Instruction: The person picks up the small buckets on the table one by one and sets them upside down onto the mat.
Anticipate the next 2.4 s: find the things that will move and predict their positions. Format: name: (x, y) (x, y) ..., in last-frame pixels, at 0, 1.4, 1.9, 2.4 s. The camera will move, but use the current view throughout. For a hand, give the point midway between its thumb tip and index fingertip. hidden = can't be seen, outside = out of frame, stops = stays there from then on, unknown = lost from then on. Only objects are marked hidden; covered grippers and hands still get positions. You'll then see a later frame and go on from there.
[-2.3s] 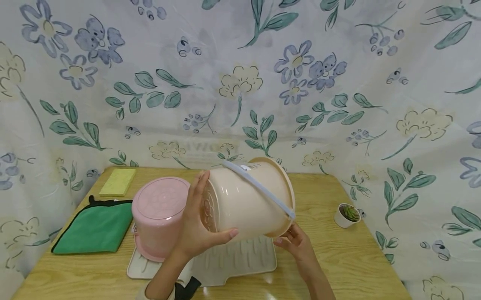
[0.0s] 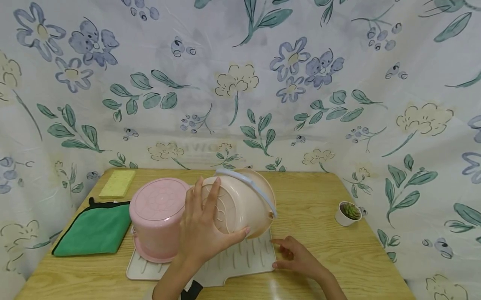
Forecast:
left hand: (229, 205) (242, 199) (248, 190) (251, 187)

